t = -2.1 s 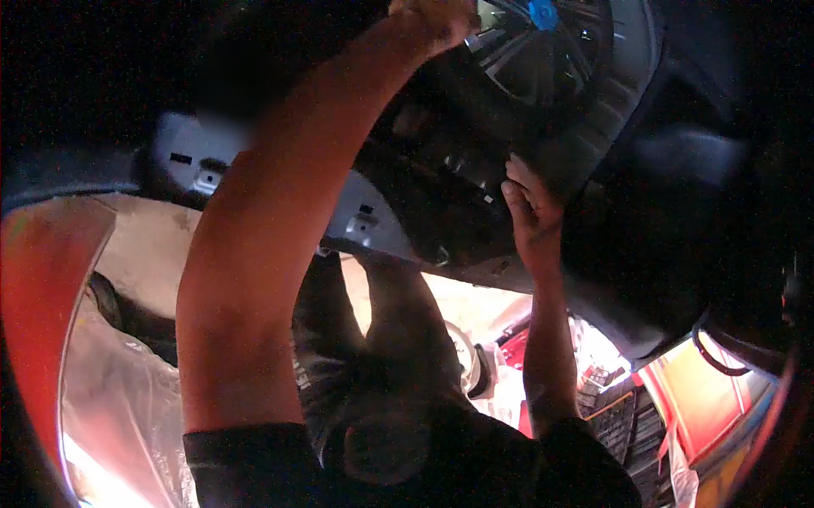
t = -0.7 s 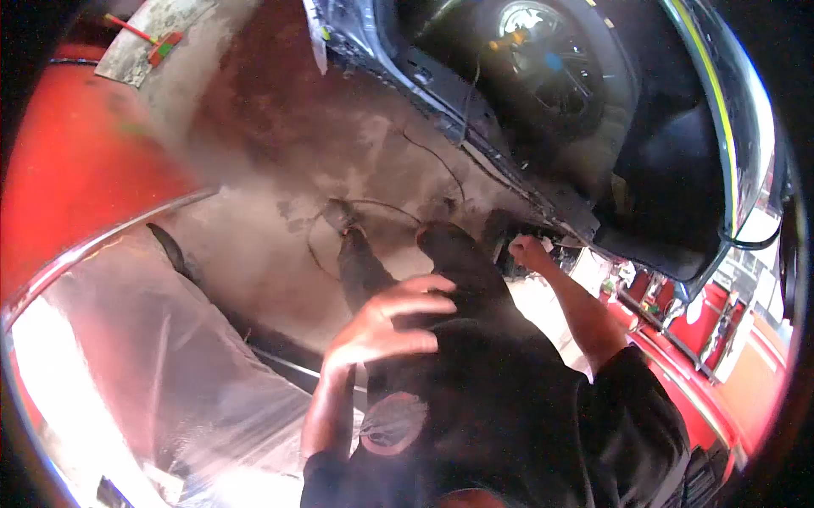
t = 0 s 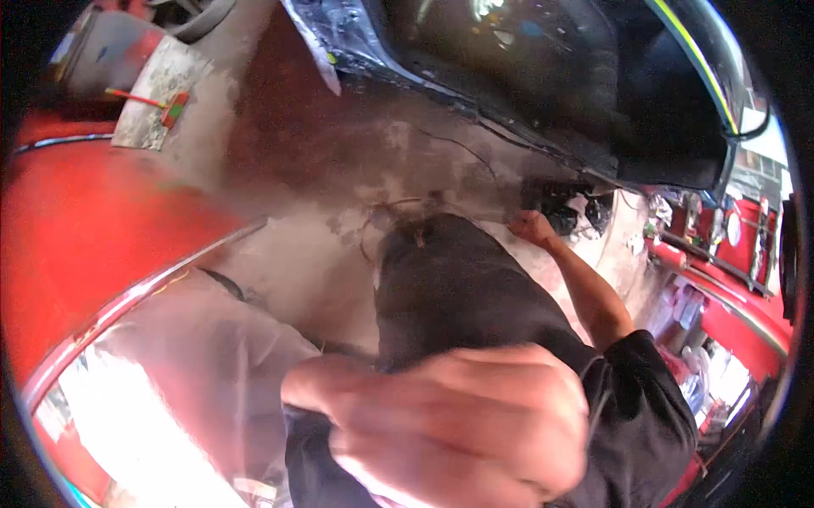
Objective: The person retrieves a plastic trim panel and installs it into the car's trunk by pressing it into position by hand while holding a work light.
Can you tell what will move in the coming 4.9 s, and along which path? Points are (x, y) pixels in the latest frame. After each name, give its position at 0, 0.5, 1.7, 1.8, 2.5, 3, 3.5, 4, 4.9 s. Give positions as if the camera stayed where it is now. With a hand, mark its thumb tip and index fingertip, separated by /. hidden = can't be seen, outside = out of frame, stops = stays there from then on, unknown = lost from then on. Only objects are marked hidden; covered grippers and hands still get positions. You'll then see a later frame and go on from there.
left hand: outside (658, 459)/(655, 454) (212, 158)/(218, 157) (210, 156)/(215, 156) (117, 127)/(120, 128) unknown
right hand: (512, 227)/(515, 226) (508, 203)/(508, 204) (309, 137)/(313, 135) (307, 131)/(311, 130) (216, 51)/(219, 53) (180, 41)/(186, 40) (178, 39)/(184, 37) (158, 37)/(164, 35) (142, 3)/(141, 9)

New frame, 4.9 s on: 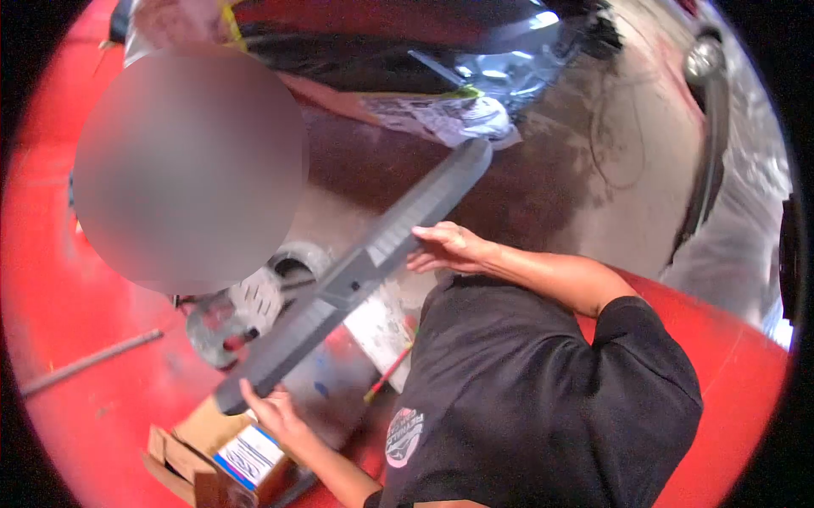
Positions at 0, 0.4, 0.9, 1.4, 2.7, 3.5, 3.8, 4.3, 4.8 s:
long black plastic trim panel: (360, 279) (527, 207) (690, 103) (674, 51) (641, 23) outside outside outside outside
yellow-handled work light: (483, 2) (483, 2) (483, 2) (483, 2) (483, 2) (483, 2) outside outside outside
left hand: (241, 379)/(245, 368) (398, 242)/(416, 241) (630, 144)/(620, 102) (662, 69)/(662, 61) (651, 6)/outside (548, 1)/(515, 1) outside/(510, 4) outside outside
right hand: (419, 230)/(410, 247) (579, 181)/(579, 181) (690, 81)/(692, 91) (690, 25)/(688, 22) (672, 15)/(667, 16) (531, 9)/(521, 6) (495, 6)/(490, 3) outside outside

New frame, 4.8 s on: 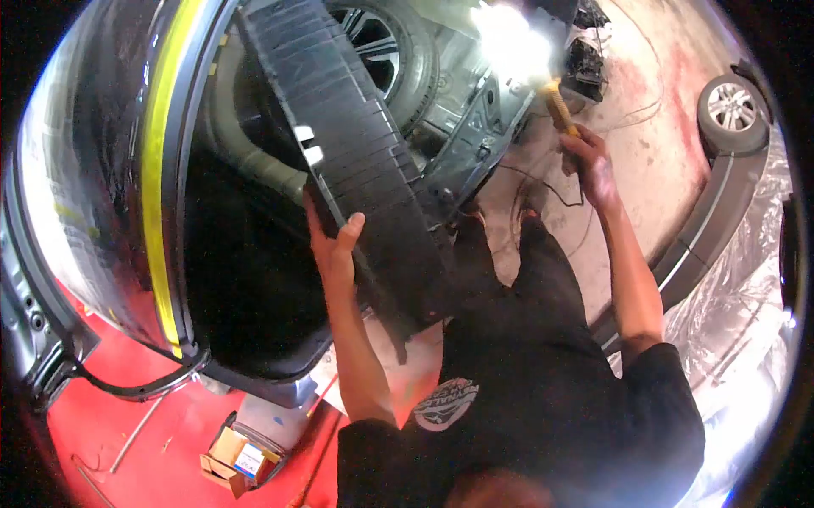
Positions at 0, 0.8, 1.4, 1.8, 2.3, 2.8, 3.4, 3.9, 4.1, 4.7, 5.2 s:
long black plastic trim panel: (350, 146) (424, 84) (456, 108) (466, 127) (475, 130) (478, 132) (483, 127) (483, 127) (485, 126) (486, 123) (481, 131)
yellow-handled work light: (543, 79) (625, 110) (624, 143) (625, 169) (629, 169) (652, 168) (673, 150) (661, 137) (662, 139) (649, 148) (656, 162)
left hand: (360, 217)/(314, 189) (406, 168)/(375, 109) (430, 180)/(414, 127) (444, 188)/(427, 139) (452, 194)/(433, 147) (462, 198)/(436, 148) (478, 173)/(457, 120) (475, 178)/(456, 123) (479, 175)/(457, 117) (481, 169)/(461, 110) (478, 166)/(460, 111)
right hand: (566, 140)/(557, 131) (651, 192)/(641, 178) (643, 227)/(633, 211) (635, 246)/(628, 233) (635, 249)/(627, 244) (653, 242)/(645, 229) (679, 211)/(674, 201) (666, 202)/(663, 194) (662, 200)/(659, 195) (647, 213)/(645, 207) (649, 220)/(647, 216)

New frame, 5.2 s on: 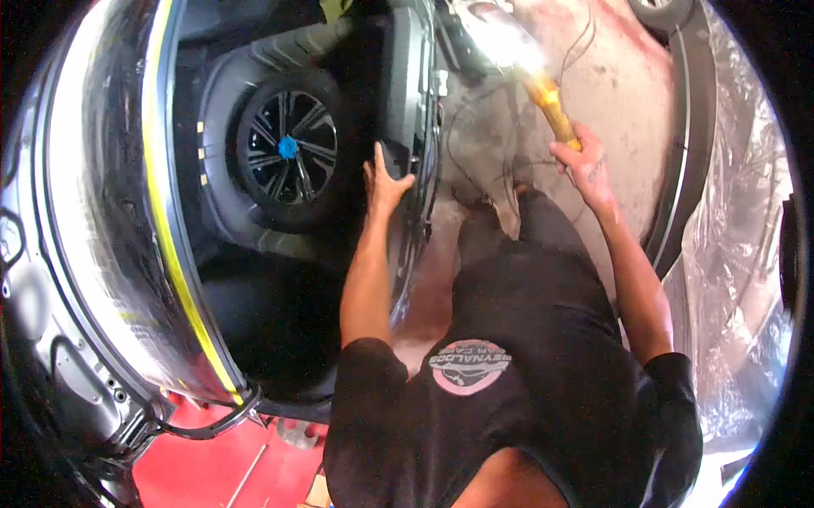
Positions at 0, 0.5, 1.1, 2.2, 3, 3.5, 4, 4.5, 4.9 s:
long black plastic trim panel: (398, 150) (396, 147) (400, 142) (387, 119) (400, 146) (390, 135) (395, 139) stops
yellow-handled work light: (541, 86) (524, 109) (509, 56) (484, 67) (474, 63) (482, 67) (480, 65) (494, 46) (498, 42)
left hand: (411, 179)/(374, 144) (408, 177)/(375, 143) (414, 171)/(380, 141) (411, 179)/(391, 166) (415, 175)/(387, 146) (412, 178)/(375, 151) (417, 177)/(382, 149) stops
right hand: (554, 146)/(559, 142) (551, 165)/(554, 148) (533, 96)/(533, 78) (503, 101)/(497, 85) (499, 99)/(490, 82) (507, 96)/(496, 79) (505, 97)/(495, 77) (515, 80)/(507, 59) (517, 78)/(510, 58)

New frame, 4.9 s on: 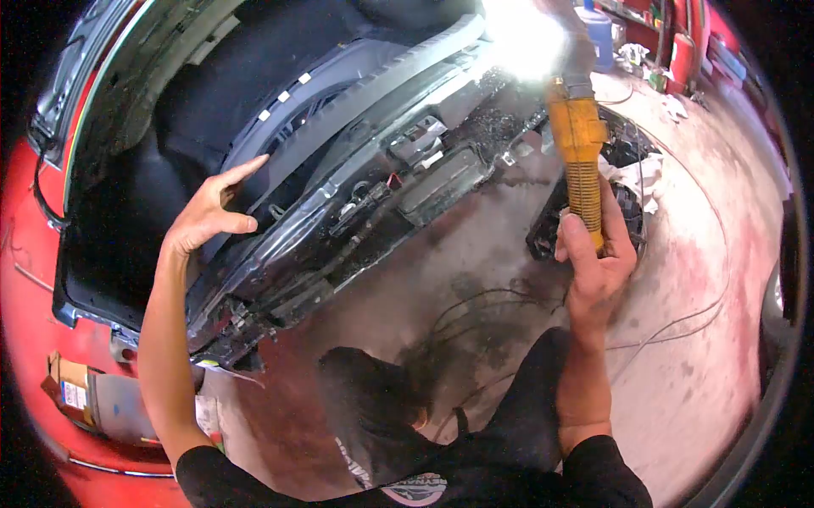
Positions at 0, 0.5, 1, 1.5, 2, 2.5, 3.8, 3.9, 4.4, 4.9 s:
long black plastic trim panel: (285, 163) (293, 167) (300, 164) (307, 163) (304, 169) (309, 169) (251, 218) (244, 222) (207, 294) (202, 288)
yellow-handled work light: (574, 108) (597, 120) (602, 116) (602, 124) (624, 129) (605, 131) (337, 206) (332, 210) (257, 298) (250, 291)
left hand: (250, 230)/(266, 160) (247, 232)/(267, 158) (256, 234)/(275, 160) (260, 235)/(275, 172) (265, 236)/(285, 154) (263, 231)/(287, 153) (253, 214)/(270, 160) (242, 206)/(260, 165) (206, 290)/(208, 265) (201, 276)/(201, 254)
right hand: (572, 219)/(588, 175) (592, 226)/(604, 180) (595, 226)/(608, 181) (596, 224)/(608, 182) (607, 230)/(619, 187) (598, 235)/(610, 188) (399, 314)/(398, 250) (391, 315)/(390, 252) (329, 353)/(312, 304) (326, 353)/(307, 299)

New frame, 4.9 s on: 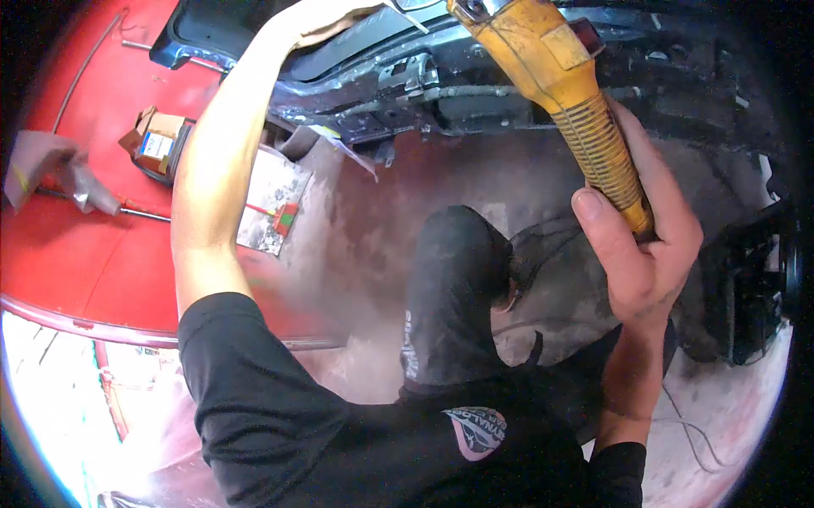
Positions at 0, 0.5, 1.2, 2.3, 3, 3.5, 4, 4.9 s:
long black plastic trim panel: (394, 23) (443, 9) outside (571, 3) (639, 50) (632, 66) (639, 64) (725, 81)
yellow-handled work light: (524, 36) (557, 20) outside hidden (677, 8) (679, 11) (692, 22) hidden
left hand: (386, 22)/(394, 3) (391, 5)/outside outside outside outside (482, 16)/(482, 30) (450, 12)/(445, 38) unknown
right hand: (593, 196)/(602, 107) (633, 181)/(642, 96) (713, 146)/(734, 86) unknown

